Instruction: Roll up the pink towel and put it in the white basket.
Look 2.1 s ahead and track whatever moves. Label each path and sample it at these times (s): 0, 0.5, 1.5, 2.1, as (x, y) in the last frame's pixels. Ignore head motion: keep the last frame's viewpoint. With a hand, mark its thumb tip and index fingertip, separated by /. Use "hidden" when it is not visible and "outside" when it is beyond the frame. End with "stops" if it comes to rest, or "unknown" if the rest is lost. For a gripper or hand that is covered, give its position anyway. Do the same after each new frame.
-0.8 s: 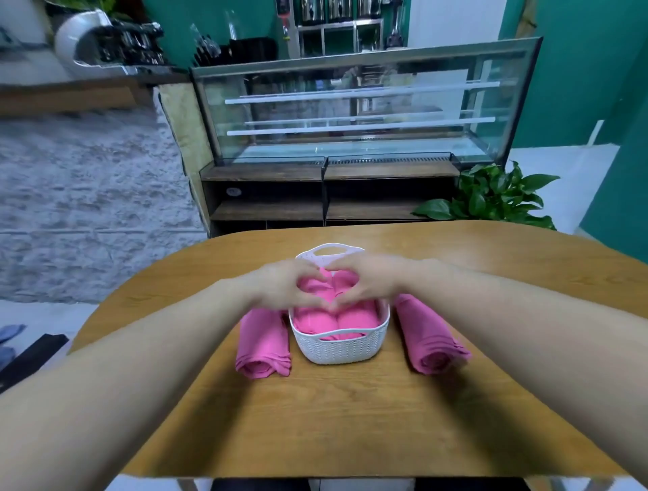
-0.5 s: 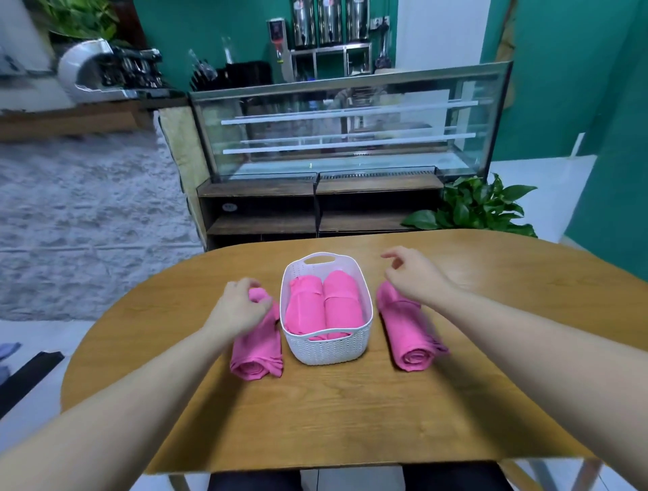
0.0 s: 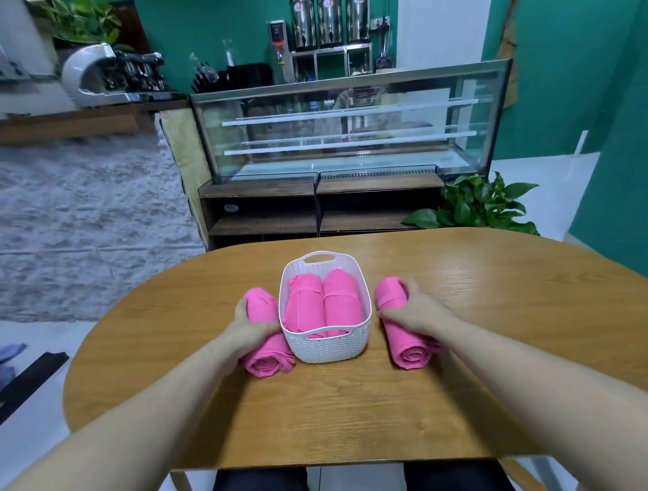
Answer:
rolled pink towel: (265, 334) (255, 288) (301, 284) (300, 297)
rolled pink towel: (403, 324) (396, 282) (334, 277) (331, 290)
left hand: (289, 325)/(248, 297) (275, 288)/(239, 255) (308, 273)/(294, 250) (305, 260)/(298, 244)
right hand: (381, 312)/(400, 280) (379, 263)/(393, 233) (329, 257)/(345, 236) (322, 260)/(330, 244)

